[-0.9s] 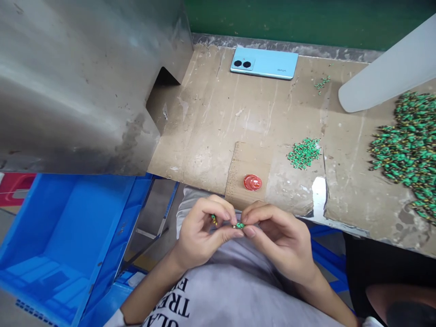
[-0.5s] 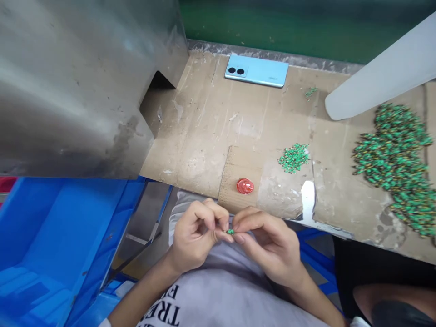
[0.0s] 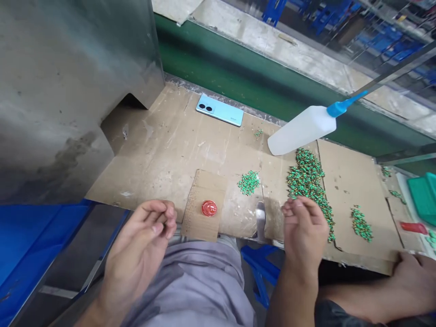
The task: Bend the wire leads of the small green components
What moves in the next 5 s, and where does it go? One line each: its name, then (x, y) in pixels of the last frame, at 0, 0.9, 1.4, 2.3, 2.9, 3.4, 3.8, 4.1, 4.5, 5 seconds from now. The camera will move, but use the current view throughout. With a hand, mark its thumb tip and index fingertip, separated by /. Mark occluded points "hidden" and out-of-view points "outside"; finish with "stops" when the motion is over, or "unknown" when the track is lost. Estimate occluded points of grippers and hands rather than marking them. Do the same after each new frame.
green and gold component: hidden (167, 226) (172, 230) (179, 235) (181, 224) (184, 227) (182, 229) (176, 228) (170, 222) (171, 236)
tiny green pin piece: hidden hidden hidden (222, 222) (217, 213) (217, 212) (218, 213) (218, 212) (201, 233) (183, 238)
left hand: (170, 219)/(163, 213) (180, 227)/(178, 233) (204, 237)/(215, 241) (195, 236)/(202, 230) (184, 227)/(184, 215) (183, 228)/(186, 225) (185, 230)/(181, 228) (180, 227)/(173, 219) (169, 222)/(161, 219) (175, 236)/(177, 231)
right hand: (294, 201)/(297, 201) (253, 196)/(252, 199) (213, 240)/(205, 246) (225, 223)/(220, 225) (221, 214)/(219, 218) (221, 214)/(218, 219) (221, 215)/(219, 217) (222, 214)/(220, 217) (206, 234)/(203, 238) (189, 240)/(187, 245)

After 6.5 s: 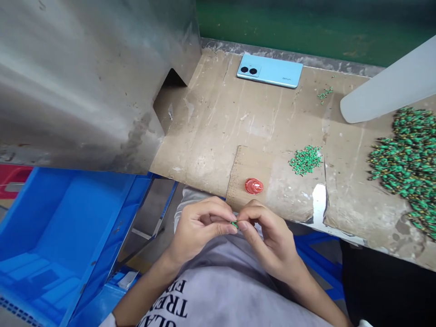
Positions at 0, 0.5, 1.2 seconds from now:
right hand: (239, 222)/(238, 227) (237, 219)/(238, 228) (235, 234)/(234, 222)

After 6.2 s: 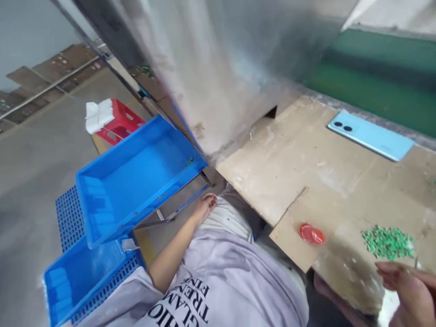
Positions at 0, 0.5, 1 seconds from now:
left hand: (216, 192)/(218, 194) (205, 191)/(209, 192) (196, 195)/(201, 199)

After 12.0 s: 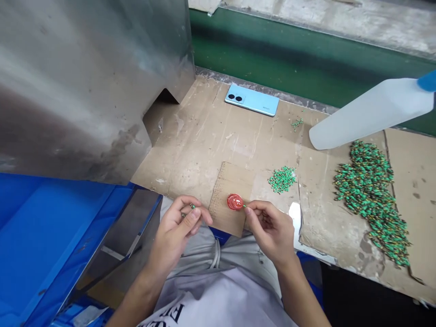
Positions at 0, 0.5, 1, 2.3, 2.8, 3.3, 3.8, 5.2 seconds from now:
tiny green pin piece: (244, 205) (243, 204) (253, 206) (217, 216) (222, 233) (224, 241) (235, 238) (245, 228)
green and gold component: (193, 207) hidden hidden (196, 223) (212, 240) (220, 246) (229, 245) (211, 219)
green and gold component: (183, 215) (185, 219) hidden (173, 230) (183, 241) (190, 245) (198, 246) (220, 231)
left hand: (202, 206)/(201, 207) (207, 212)/(207, 213) (199, 207)/(211, 208) (198, 223)/(198, 221) (212, 239)/(211, 235) (222, 248)/(220, 244) (226, 247)/(223, 242) (219, 222)/(223, 218)
right hand: (246, 209)/(243, 210) (246, 208)/(243, 210) (256, 212)/(253, 211) (223, 219)/(221, 221) (224, 234)/(223, 242) (224, 240)/(225, 249) (235, 242)/(235, 245) (245, 233)/(244, 233)

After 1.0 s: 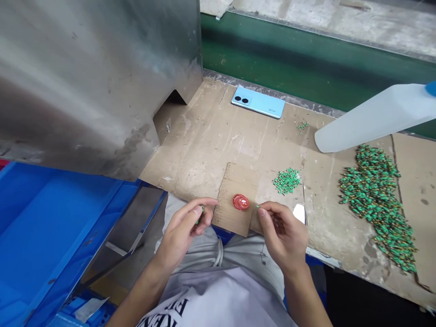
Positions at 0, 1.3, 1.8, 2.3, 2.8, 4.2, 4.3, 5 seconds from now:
tiny green pin piece: (258, 205) (222, 214) (227, 230) (229, 238) (240, 236) (249, 226) (252, 228) (240, 239)
green and gold component: hidden (201, 220) (217, 236) (225, 243) (234, 242) (217, 217) (220, 219) (233, 241)
green and gold component: hidden (179, 226) (189, 237) (196, 241) (204, 242) (225, 228) (223, 234) (214, 243)
left hand: (205, 204)/(216, 206) (203, 220)/(203, 218) (217, 236)/(216, 232) (227, 245)/(225, 241) (230, 244)/(228, 239) (225, 219)/(228, 216) (227, 220)/(233, 221) (234, 241)/(230, 239)
right hand: (261, 212)/(257, 211) (228, 217)/(225, 220) (229, 231)/(228, 239) (229, 237)/(230, 246) (240, 239)/(239, 242) (249, 232)/(249, 231) (252, 232)/(251, 231) (242, 237)/(241, 245)

